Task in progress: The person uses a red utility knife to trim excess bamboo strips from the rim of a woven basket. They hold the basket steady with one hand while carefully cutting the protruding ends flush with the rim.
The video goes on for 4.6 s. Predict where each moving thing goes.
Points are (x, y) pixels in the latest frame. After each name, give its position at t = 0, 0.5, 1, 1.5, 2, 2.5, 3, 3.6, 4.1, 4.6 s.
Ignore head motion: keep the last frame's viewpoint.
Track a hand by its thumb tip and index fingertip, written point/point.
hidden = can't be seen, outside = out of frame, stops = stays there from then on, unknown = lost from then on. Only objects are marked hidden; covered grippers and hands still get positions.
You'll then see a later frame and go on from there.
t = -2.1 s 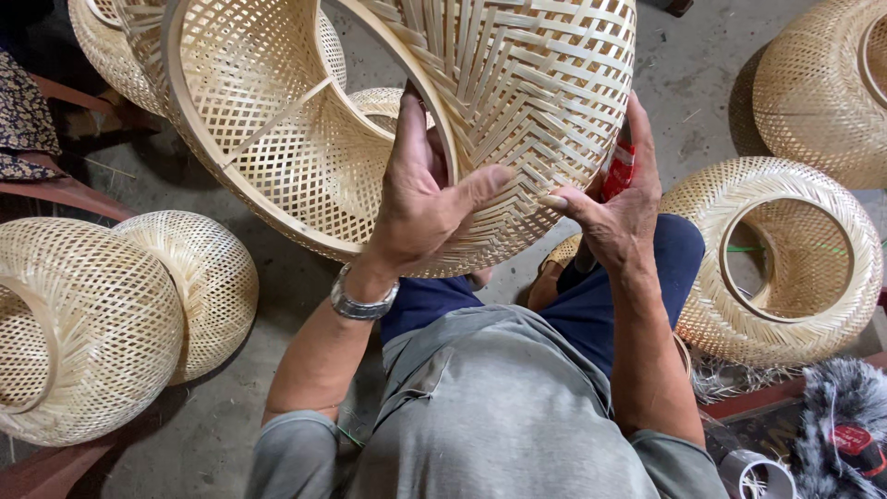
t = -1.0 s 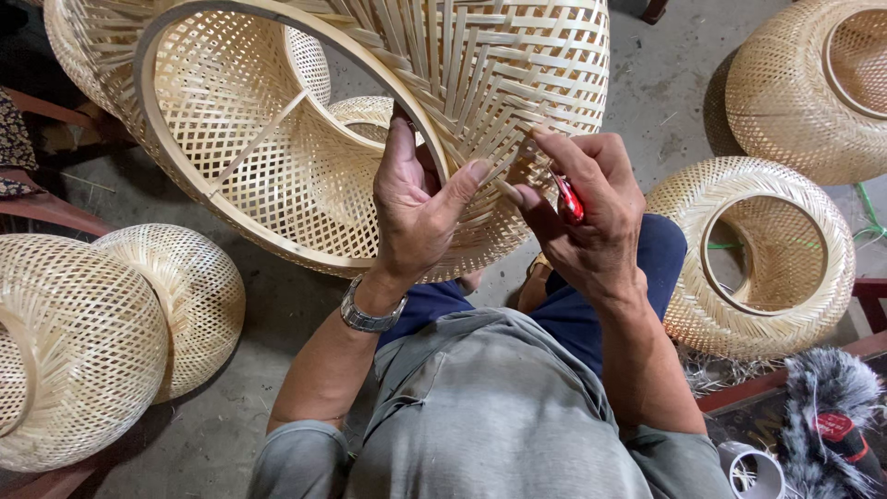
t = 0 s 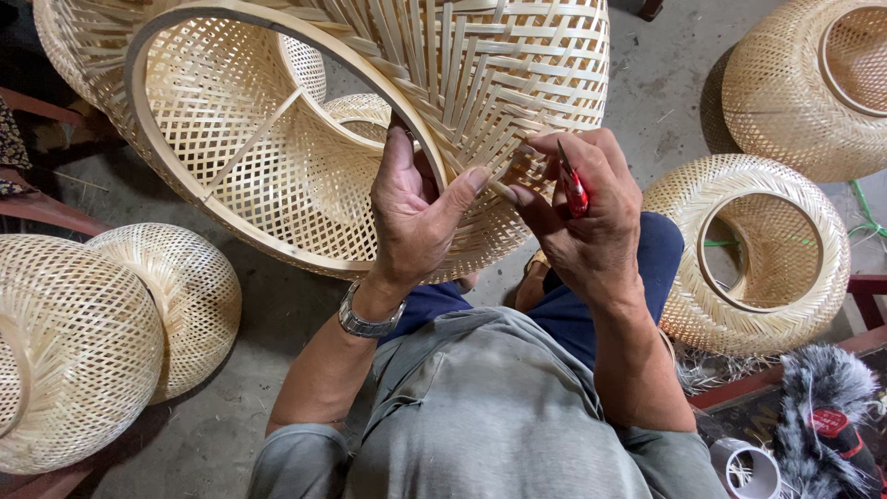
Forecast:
woven bamboo basket: (341, 108) (340, 108) (333, 112) (363, 113) (360, 117) (360, 118) (351, 122) (342, 123) (342, 123) (332, 121)
red-taped knife with wooden handle: (577, 198) (595, 206) (630, 172) (611, 179) (603, 187) (611, 202) (627, 217) (648, 228) (634, 231) (626, 233)
left hand: (478, 170)/(441, 106) (473, 165)/(429, 95) (464, 169)/(425, 105) (400, 86)/(412, 77) (412, 91)/(425, 103) (490, 180)/(471, 106) (504, 167)/(487, 99) (506, 169)/(489, 108) stops
right hand: (504, 192)/(538, 140) (516, 190)/(554, 139) (558, 181)/(631, 98) (543, 201)/(615, 90) (539, 201)/(607, 103) (577, 195)/(629, 120) (573, 206)/(609, 136) (542, 197)/(573, 125) (531, 204)/(554, 134) (526, 205)/(535, 145)

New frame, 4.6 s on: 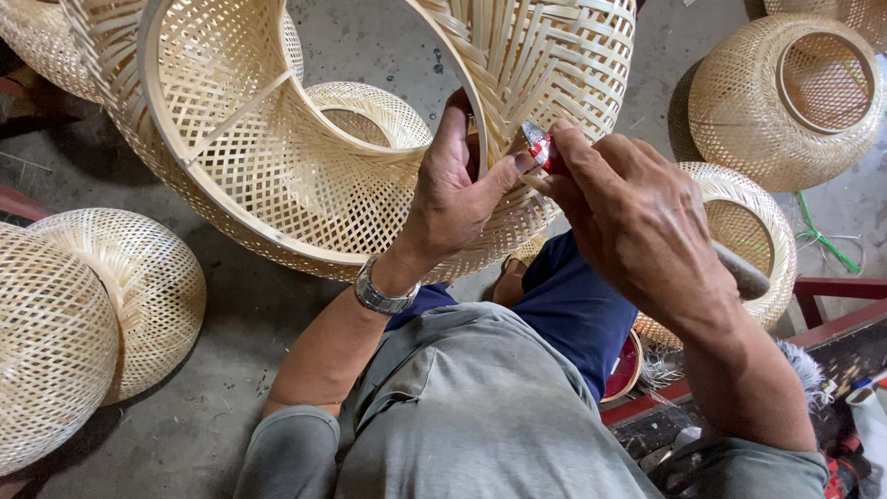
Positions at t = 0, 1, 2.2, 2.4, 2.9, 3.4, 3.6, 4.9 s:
woven bamboo basket: (353, 94) (366, 95) (338, 78) (329, 82) (331, 79) (335, 77) (338, 75) (318, 85)
red-taped knife with wooden handle: (640, 211) (619, 191) (623, 199) (607, 184) (599, 172) (609, 183) (613, 185) (578, 182)
left hand: (521, 156)/(509, 92) (511, 142)/(502, 85) (507, 144)/(501, 88) (503, 136)/(489, 85) (503, 140)/(485, 67) (501, 138)/(487, 63) (503, 136)/(486, 61) (497, 143)/(475, 79)
right hand: (544, 185)/(556, 126) (536, 183)/(542, 112) (544, 175)/(545, 122) (527, 168)/(532, 103) (535, 161)/(544, 90) (532, 172)/(547, 97) (547, 171)/(550, 98) (543, 162)/(536, 141)

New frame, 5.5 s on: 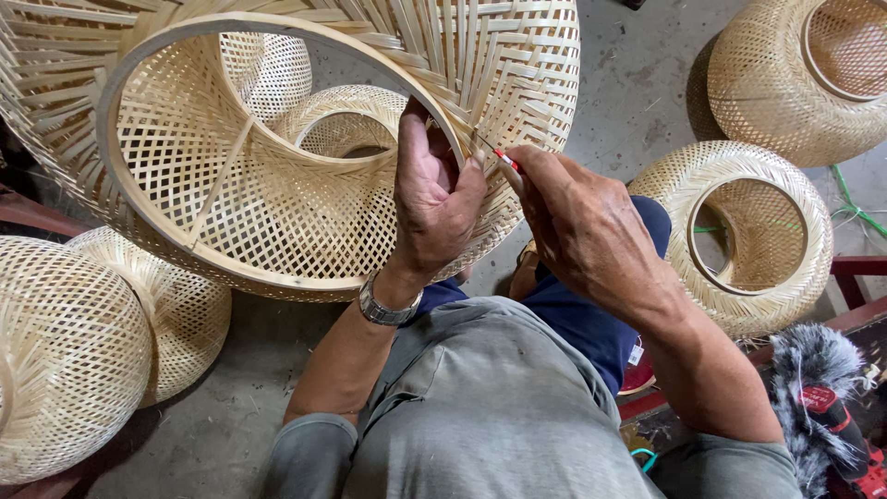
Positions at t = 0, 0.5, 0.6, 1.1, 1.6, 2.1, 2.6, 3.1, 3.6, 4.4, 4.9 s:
woven bamboo basket: (283, 116) (281, 116) (281, 117) (255, 125) (273, 115) (269, 116) (268, 115) (272, 114) (271, 117) (285, 117) (286, 119)
red-taped knife with wooden handle: (549, 197) (563, 205) (557, 205) (551, 177) (586, 188) (604, 171) (580, 182) (600, 187) (594, 192) (572, 173) (572, 204)
left hand: (475, 164)/(450, 100) (481, 154)/(454, 88) (480, 156)/(450, 85) (459, 152)/(417, 96) (467, 150)/(424, 78) (470, 151)/(432, 82) (470, 151)/(442, 84) (465, 146)/(432, 78) (468, 149)/(434, 77) (446, 140)/(430, 105) (448, 145)/(431, 120)
right hand: (515, 181)/(505, 156) (513, 187)/(517, 143) (513, 187)/(516, 141) (529, 168)/(528, 130) (509, 185)/(485, 134) (531, 167)/(491, 125) (498, 181)/(478, 127) (528, 179)/(494, 125) (527, 177)/(483, 129) (506, 177)/(449, 109) (507, 191)/(486, 127)

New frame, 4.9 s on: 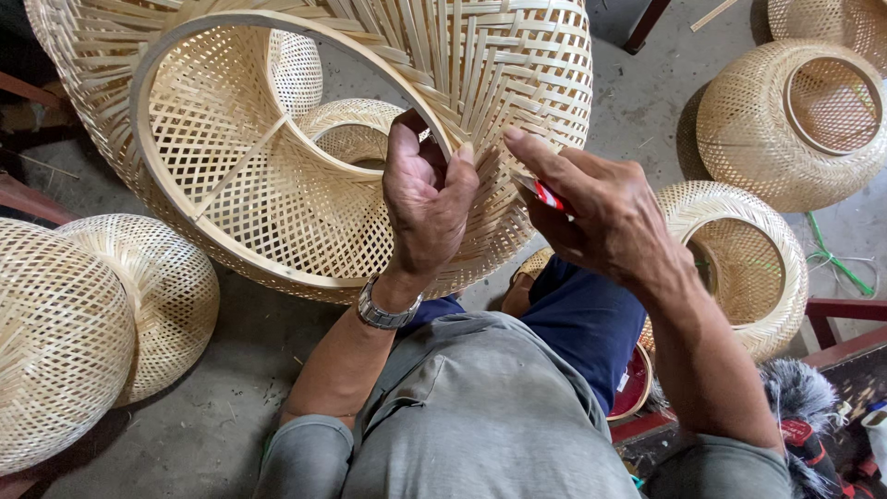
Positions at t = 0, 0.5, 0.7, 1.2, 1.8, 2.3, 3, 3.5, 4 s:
woven bamboo basket: (316, 119) (320, 117) (321, 117) (357, 111) (421, 115) (445, 127) (437, 131) stops
red-taped knife with wooden handle: (582, 215) (585, 214) (589, 209) (600, 222) (636, 264) (665, 298) (690, 318) (730, 332) (679, 311)
left hand: (467, 154)/(453, 130) (471, 158)/(456, 129) (478, 159)/(463, 137) (496, 152)/(489, 120) (537, 180)/(537, 103) (569, 231)/(575, 171) (573, 240)/(575, 182) stops
right hand: (519, 200)/(506, 139) (514, 220)/(496, 158) (512, 209)/(508, 143) (527, 225)/(532, 150) (604, 244)/(588, 190) (619, 273)/(643, 232) (605, 274)/(635, 234) (613, 269)/(648, 255) (603, 272)/(631, 245)

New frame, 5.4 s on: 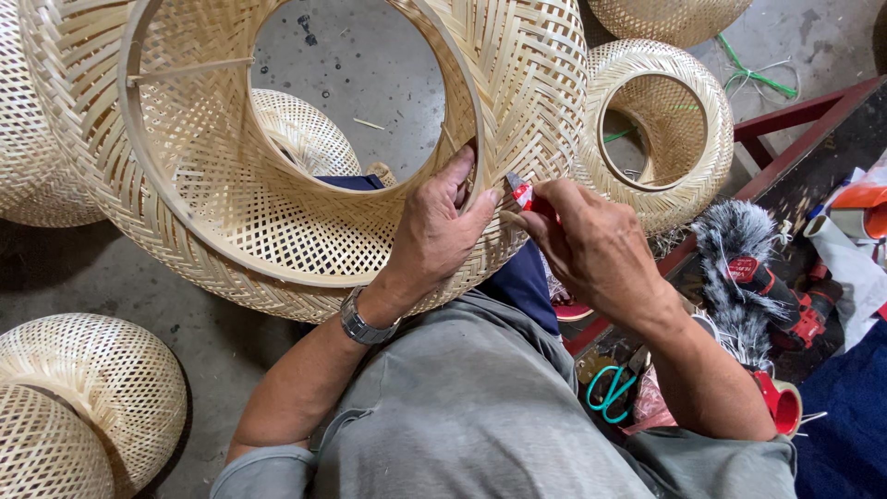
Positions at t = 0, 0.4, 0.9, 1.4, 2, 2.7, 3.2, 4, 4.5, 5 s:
woven bamboo basket: (302, 116) (299, 115) (298, 114) (296, 112) (306, 109) (335, 101) (303, 46) (375, 113) (343, 117) (334, 115)
red-taped knife with wooden handle: (575, 236) (572, 240) (560, 224) (562, 217) (582, 234) (611, 144) (554, 206) (621, 262) (626, 260) (660, 271)
left hand: (496, 191)/(494, 147) (491, 189)/(491, 138) (495, 190)/(493, 143) (495, 187)/(496, 145) (466, 175)/(475, 130) (406, 53)/(446, 79) (450, 115)/(439, 13) (491, 187)/(502, 120) (488, 200)/(500, 151) (492, 201)/(501, 152)
right hand: (518, 222)/(540, 196) (510, 222)/(531, 197) (515, 214)/(531, 203) (518, 214)/(537, 202) (494, 244)/(504, 170) (537, 174)/(603, 57) (503, 205)/(555, 127) (634, 238)/(613, 226) (543, 240)/(552, 192) (545, 236)/(555, 189)

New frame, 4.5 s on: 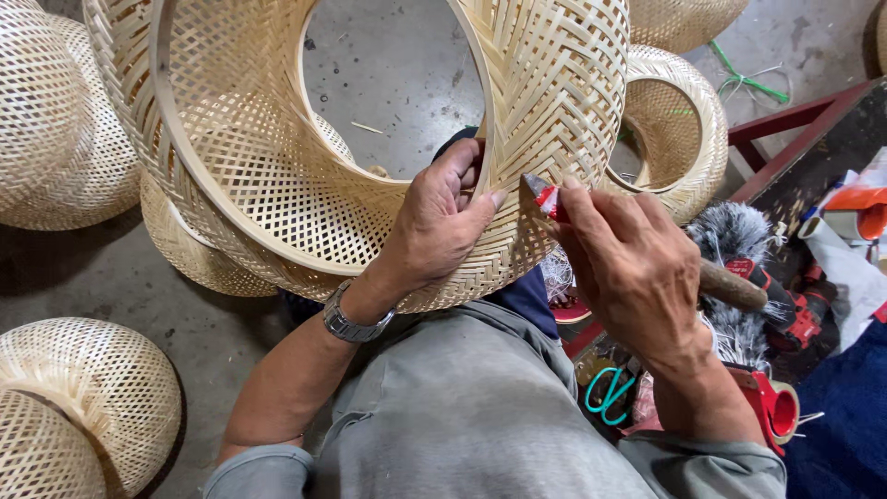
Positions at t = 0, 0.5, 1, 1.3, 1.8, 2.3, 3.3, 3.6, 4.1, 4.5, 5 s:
woven bamboo basket: (358, 111) (349, 108) (349, 105) (351, 105) (355, 108) (352, 111) (351, 109) (356, 106) (360, 101) (367, 100) (376, 100)
red-taped knife with wooden handle: (638, 245) (672, 254) (617, 245) (616, 249) (626, 269) (658, 265) (614, 257) (611, 241) (613, 235) (621, 230) (623, 233)
right hand: (554, 230)/(565, 180) (558, 225)/(567, 178) (537, 221)/(545, 177) (536, 228)/(540, 182) (534, 238)/(540, 187) (542, 219)/(551, 197) (529, 252)/(558, 170) (506, 249)/(507, 173) (520, 239)/(522, 171) (515, 237)/(522, 161) (533, 231)/(532, 173)

